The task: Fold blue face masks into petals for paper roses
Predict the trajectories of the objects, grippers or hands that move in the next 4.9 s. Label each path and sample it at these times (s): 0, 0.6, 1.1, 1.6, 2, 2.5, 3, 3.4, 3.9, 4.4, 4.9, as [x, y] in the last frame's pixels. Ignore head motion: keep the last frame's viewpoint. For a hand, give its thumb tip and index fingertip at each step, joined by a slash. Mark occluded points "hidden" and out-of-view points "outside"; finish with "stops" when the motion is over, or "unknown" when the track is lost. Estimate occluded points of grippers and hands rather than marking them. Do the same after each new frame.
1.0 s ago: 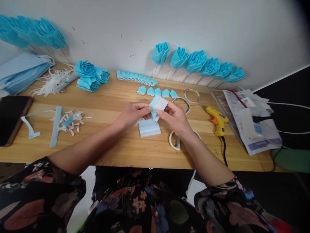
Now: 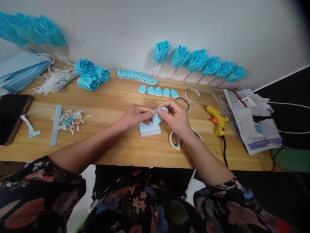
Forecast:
blue mask piece (petal): [158, 115] [157, 116] [156, 113] [156, 112] [157, 111] [158, 110] [157, 109] stops
left hand: [157, 114]/[152, 121] [158, 110]/[152, 119] [154, 108]/[149, 116] [153, 108]/[150, 115] [154, 108]/[151, 115] [155, 108]/[154, 113] [153, 108]/[151, 113] [152, 109]/[150, 115] [152, 109]/[150, 115] [155, 107]/[151, 116] [157, 111]/[150, 118]
right hand: [157, 110]/[158, 109] [163, 112]/[157, 111] [164, 103]/[158, 107] [156, 110]/[158, 116] [155, 113]/[158, 115] [157, 112]/[156, 112] [157, 109]/[159, 115] [157, 110]/[161, 116] [155, 112]/[159, 116] [157, 111]/[163, 116] [160, 108]/[161, 110]

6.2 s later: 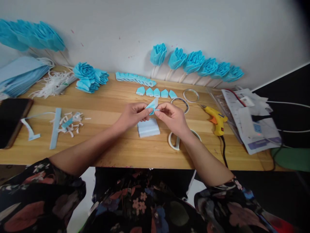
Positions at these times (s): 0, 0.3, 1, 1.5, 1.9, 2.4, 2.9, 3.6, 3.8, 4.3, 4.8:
blue mask piece (petal): [153, 106] [153, 106] [153, 107] [153, 109] [154, 111] [153, 115] [153, 114] [152, 112] [152, 114] [150, 110] [150, 108]
left hand: [156, 110]/[148, 118] [155, 110]/[148, 118] [155, 113]/[148, 117] [156, 115]/[149, 118] [156, 116]/[149, 120] [157, 116]/[150, 120] [157, 114]/[150, 118] [156, 114]/[150, 116] [154, 115]/[150, 118] [152, 111]/[148, 114] [153, 109]/[148, 113]
right hand: [154, 112]/[156, 112] [154, 111]/[157, 110] [153, 113]/[153, 102] [154, 112]/[158, 115] [154, 112]/[156, 113] [158, 113]/[151, 113] [158, 112]/[150, 112] [160, 106]/[154, 111] [156, 109]/[157, 116] [157, 108]/[156, 112] [155, 113]/[157, 114]

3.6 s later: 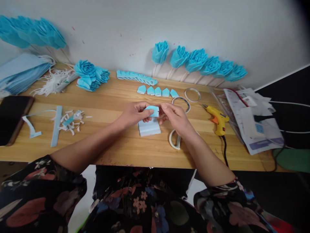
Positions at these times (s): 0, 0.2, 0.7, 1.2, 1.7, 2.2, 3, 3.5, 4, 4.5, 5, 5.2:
blue mask piece (petal): [153, 111] [154, 113] [152, 109] [151, 107] [152, 108] [153, 109] [153, 111] [152, 110] [153, 110] [149, 104] stops
left hand: [157, 113]/[151, 115] [156, 114]/[151, 117] [154, 110]/[149, 113] [154, 108]/[149, 112] [155, 110]/[150, 113] [154, 111]/[150, 114] [154, 113]/[150, 116] [155, 112]/[150, 115] [155, 111]/[149, 114] [149, 105]/[147, 109] stops
right hand: [161, 105]/[156, 110] [157, 108]/[158, 115] [159, 107]/[158, 111] [156, 112]/[158, 113] [156, 112]/[159, 112] [156, 111]/[154, 106] [157, 109]/[156, 112] [157, 110]/[158, 114] [156, 111]/[160, 114] [195, 104]/[192, 105] [180, 116]/[178, 114] [182, 115]/[179, 114]

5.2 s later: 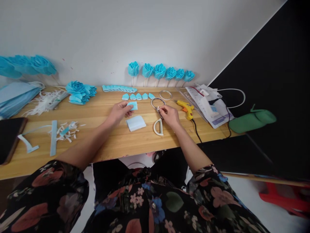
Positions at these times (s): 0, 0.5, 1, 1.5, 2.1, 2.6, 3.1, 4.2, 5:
small white tape strip: [160, 109] [159, 109] [152, 105] [142, 104] [139, 108] stops
right hand: [160, 110]/[158, 110] [163, 108]/[161, 110] [156, 105]/[154, 106] [145, 105]/[141, 106] [143, 109]/[139, 109] [142, 110]/[137, 110] [144, 105]/[141, 103] [161, 101]/[158, 100] [159, 108]/[159, 110]

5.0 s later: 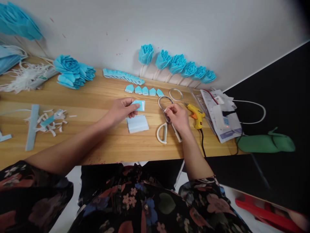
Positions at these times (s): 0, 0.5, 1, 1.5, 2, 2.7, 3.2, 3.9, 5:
blue mask piece (petal): [139, 106] [142, 109] [142, 109] [142, 110] [141, 109] [142, 113] [144, 106] [144, 108] [142, 106]
small white tape strip: [143, 106] [147, 109] [146, 110] hidden hidden hidden [146, 112] [143, 114] [143, 112]
small white tape strip: [166, 111] [156, 105] [148, 106] [145, 109] [143, 110] hidden hidden [144, 111] [144, 108]
left hand: [141, 106]/[136, 110] [143, 109]/[139, 113] [144, 109]/[139, 114] [142, 108]/[139, 114] [142, 106]/[139, 112] [145, 110]/[139, 116] stops
right hand: [167, 110]/[166, 111] [162, 105]/[160, 106] [152, 110]/[147, 109] [147, 112]/[142, 112] [146, 113]/[140, 113] [145, 110]/[141, 101] [148, 107]/[146, 97] [147, 107]/[145, 98] [166, 113]/[164, 112]

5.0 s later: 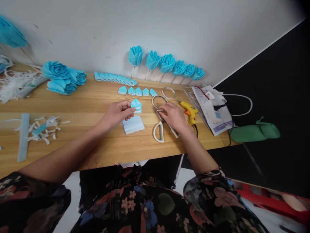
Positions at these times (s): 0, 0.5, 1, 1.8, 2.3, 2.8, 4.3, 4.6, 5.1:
blue mask piece (petal): [136, 106] [137, 106] [138, 108] [139, 109] [139, 109] [139, 109] [146, 120] [150, 123] [140, 93]
small white tape strip: [137, 112] [138, 111] [138, 114] [138, 115] [138, 115] [138, 115] hidden hidden [136, 93]
small white tape strip: [138, 109] [139, 109] [139, 111] [139, 112] [139, 113] [139, 113] hidden hidden [139, 93]
small white tape strip: hidden [162, 107] [160, 105] [145, 104] [144, 106] [143, 106] [155, 95] [158, 93] [164, 93]
left hand: [137, 110]/[131, 113] [137, 111]/[131, 114] [140, 112]/[135, 114] [139, 111]/[136, 114] [139, 111]/[136, 114] [140, 111]/[136, 114] [144, 120]/[142, 124] [150, 127]/[147, 126] [137, 93]/[134, 96]
right hand: [160, 112]/[159, 111] [162, 108]/[161, 109] [161, 102]/[162, 105] [148, 108]/[146, 107] [147, 108]/[145, 109] [146, 109]/[143, 109] [158, 94]/[155, 97] [162, 93]/[154, 94] [167, 89]/[155, 94]

